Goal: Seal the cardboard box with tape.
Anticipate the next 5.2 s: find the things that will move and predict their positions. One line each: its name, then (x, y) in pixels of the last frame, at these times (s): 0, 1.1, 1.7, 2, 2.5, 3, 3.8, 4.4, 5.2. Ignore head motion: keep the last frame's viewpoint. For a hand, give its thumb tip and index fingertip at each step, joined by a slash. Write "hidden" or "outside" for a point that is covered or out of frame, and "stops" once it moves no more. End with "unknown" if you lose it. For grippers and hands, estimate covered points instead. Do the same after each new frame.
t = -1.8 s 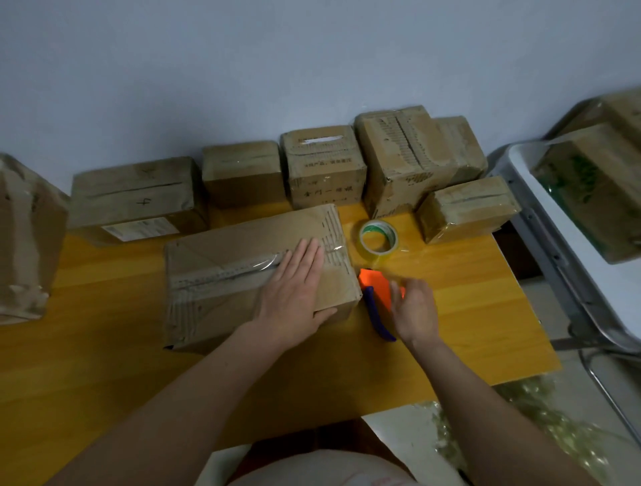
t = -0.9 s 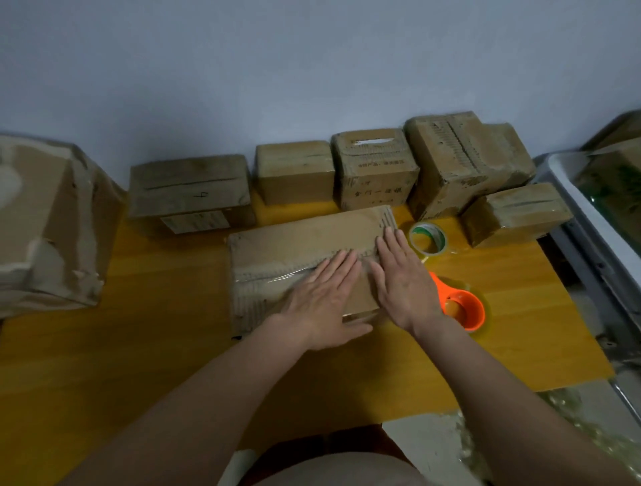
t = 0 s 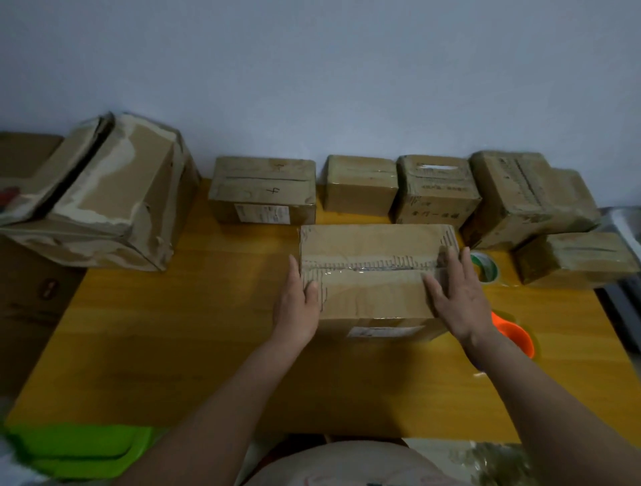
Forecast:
brown cardboard box with white labels: (376, 281) (351, 268) (374, 253) (377, 242) stops
orange and blue tape dispenser: (511, 338) (511, 338) (502, 329) (502, 326) (502, 315) (525, 322) (513, 332) (455, 303) (420, 291)
left hand: (315, 277)/(291, 251) (335, 343)/(374, 285) (408, 331)/(423, 292) (408, 297)/(423, 266) (430, 277)/(429, 239) (458, 262)/(462, 267) (376, 263)/(381, 267) (316, 273)/(320, 278) (313, 305)/(307, 255)
right hand: (423, 275)/(448, 245) (404, 298)/(420, 318) (455, 323)/(477, 328) (463, 333)/(507, 329) (496, 337)/(500, 336) (528, 338)/(507, 324) (499, 343)/(481, 322) (420, 289)/(445, 293) (382, 280)/(417, 272)

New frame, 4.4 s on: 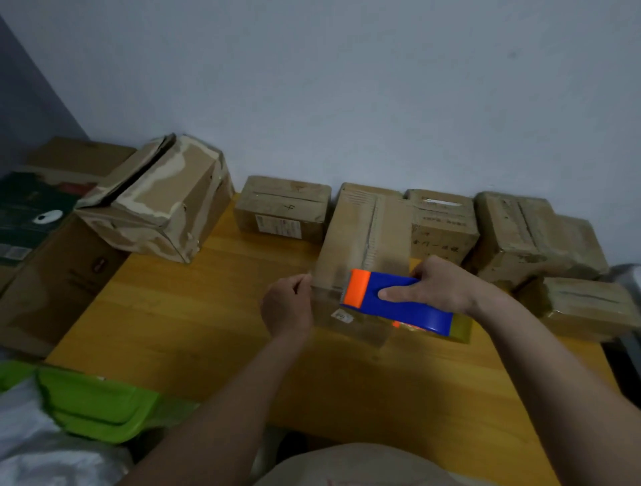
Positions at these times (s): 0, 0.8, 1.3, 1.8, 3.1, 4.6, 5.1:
brown cardboard box with white labels: (365, 261) (365, 261) (365, 257) (365, 259) (363, 259) (360, 254) (322, 277)
orange and blue tape dispenser: (403, 304) (380, 293) (416, 303) (428, 307) (503, 329) (453, 351) (453, 351)
left hand: (303, 273)/(307, 279) (299, 303)/(299, 258) (305, 312)/(324, 270) (345, 321)/(369, 279) (377, 339)/(396, 288) (347, 327)/(362, 269) (346, 356)/(373, 312)
right hand: (377, 290)/(405, 300) (352, 282)/(386, 281) (390, 302)/(418, 298) (399, 304)/(431, 302) (481, 328)/(492, 330) (405, 293)/(412, 283) (410, 264)/(385, 279)

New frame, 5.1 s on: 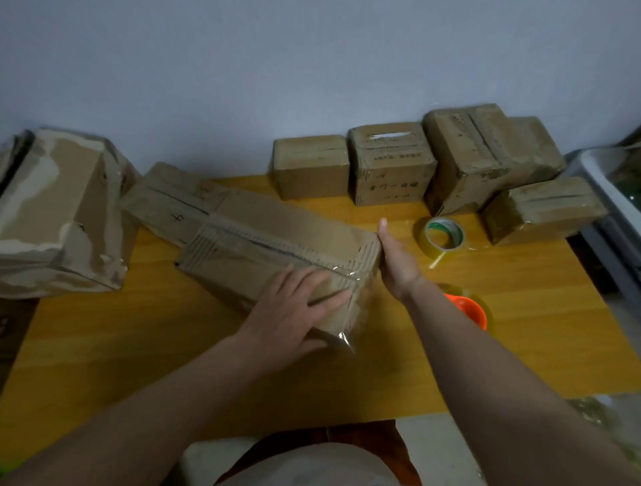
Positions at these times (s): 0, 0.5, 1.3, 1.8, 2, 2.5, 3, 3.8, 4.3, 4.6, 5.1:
brown cardboard box with white labels: (280, 261) (276, 259) (284, 243) (280, 237) (279, 238) (279, 237) (280, 238) (317, 267) (216, 315) (204, 285) (197, 262)
left hand: (331, 348)/(347, 288) (341, 314)/(352, 258) (359, 274)/(363, 222) (338, 275)/(353, 219) (329, 278)/(343, 219) (330, 276)/(343, 218) (330, 276)/(343, 218) (326, 261)/(278, 217) (100, 343)/(92, 334) (87, 298)/(85, 289) (120, 266)/(79, 251)
right hand: (374, 220)/(350, 243) (401, 237)/(400, 234) (391, 237)/(370, 224) (386, 259)/(371, 253) (387, 275)/(396, 244) (353, 267)/(350, 236) (367, 272)/(349, 235) (373, 233)/(391, 212) (269, 281)/(290, 253) (254, 259)/(270, 233) (252, 241)/(270, 217)

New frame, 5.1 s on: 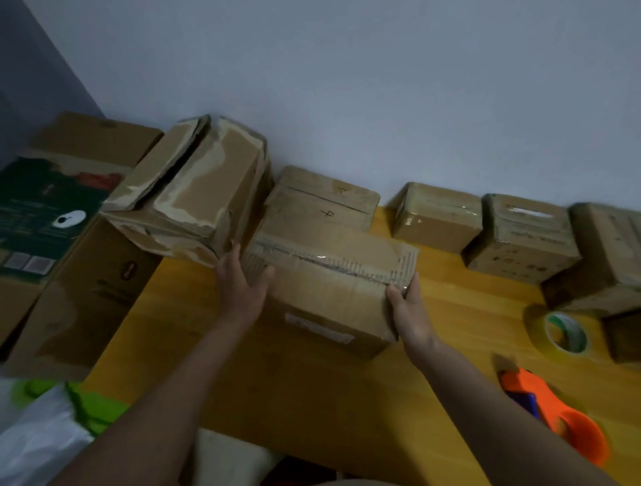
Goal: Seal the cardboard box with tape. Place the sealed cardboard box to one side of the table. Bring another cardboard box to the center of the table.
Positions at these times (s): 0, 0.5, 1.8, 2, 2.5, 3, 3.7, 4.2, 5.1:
brown cardboard box with white labels: (329, 283) (328, 247) (222, 219) stops
cardboard box with pale torn patches: (190, 190) (190, 190) (193, 184) (195, 187) (174, 233) (164, 303) (281, 374) (353, 393) (444, 410)
left hand: (273, 268)/(240, 241) (291, 256)/(252, 208) (111, 198)/(117, 186) (119, 211)/(124, 197) (102, 265)/(87, 233) (125, 359)/(107, 381) (256, 414)/(192, 338) outside/(344, 399) (437, 416)/(407, 330)
right hand: (391, 283)/(408, 264) (376, 232)/(385, 218) (173, 214)/(179, 206) (172, 221)/(179, 216) (161, 293)/(166, 271) (222, 342)/(211, 337) (380, 365)/(391, 324) (451, 392)/(469, 367) (561, 443)/(569, 418)

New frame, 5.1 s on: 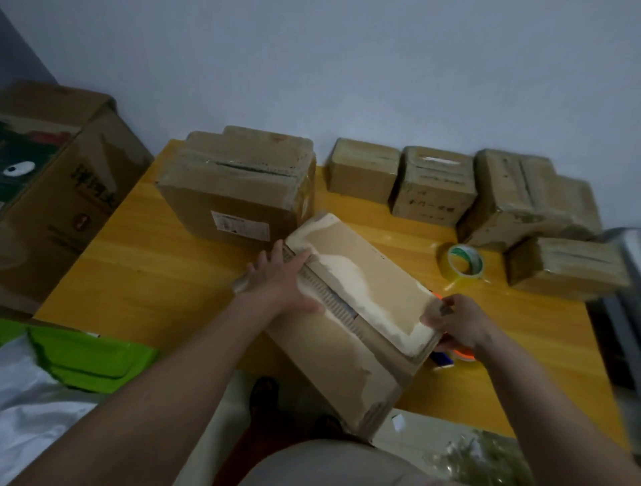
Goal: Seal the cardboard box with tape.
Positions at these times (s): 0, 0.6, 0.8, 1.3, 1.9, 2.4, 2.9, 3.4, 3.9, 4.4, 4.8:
orange and blue tape dispenser: (453, 353) (453, 353) (453, 353) (453, 353) (453, 353) (458, 310) (484, 256) (446, 243) (380, 246) (342, 239) (367, 249)
cardboard box with pale torn patches: (346, 316) (275, 262) (292, 257) (357, 280) (346, 271) (348, 269) (353, 278) stops
left hand: (324, 307)/(308, 244) (253, 258)/(219, 223) (262, 252)/(234, 218) (324, 278)/(298, 236) (364, 331)/(359, 265) (363, 333)/(364, 258) (424, 197)/(420, 187) (388, 201)/(396, 206) (311, 217)/(316, 218) (295, 192)/(298, 193) (264, 205)/(269, 206)
right hand: (423, 322)/(438, 309) (336, 246)/(353, 215) (353, 243)/(366, 215) (432, 272)/(443, 257) (459, 285)/(457, 294) (456, 323)/(464, 330) (512, 279)/(492, 267) (446, 227)/(455, 250) (374, 233)/(374, 245) (333, 240)/(335, 246) (347, 240)/(359, 253)

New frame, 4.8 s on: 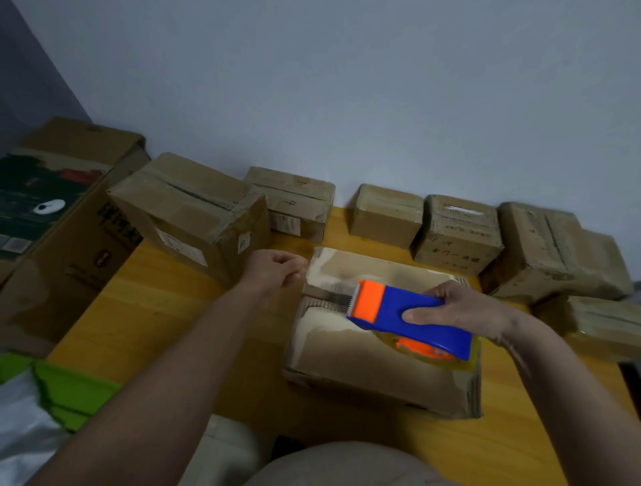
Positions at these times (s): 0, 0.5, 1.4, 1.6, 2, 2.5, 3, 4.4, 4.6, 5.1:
orange and blue tape dispenser: (413, 321) (371, 279) (359, 280) (362, 282) (370, 288) (429, 302) (437, 305) (532, 332) (534, 332) (550, 342)
cardboard box with pale torn patches: (383, 333) (383, 333) (383, 333) (383, 333) (386, 334) (385, 332) (390, 331) (376, 362) (375, 361) (372, 358)
left hand: (300, 261)/(305, 263) (269, 262)/(279, 263) (296, 305)/(275, 302) (300, 295)/(298, 276) (342, 339)/(315, 274) (337, 326)/(314, 274) (338, 310)/(325, 273) (402, 286)/(395, 294) (403, 290)/(397, 291) (402, 291)/(400, 284)
right hand: (396, 315)/(402, 322) (369, 276)/(381, 292) (357, 284)/(374, 299) (359, 284)/(375, 298) (359, 277)/(376, 296) (405, 301)/(426, 310) (405, 300)/(425, 307) (480, 340)/(492, 338) (483, 339)/(494, 339) (514, 353)/(518, 354)

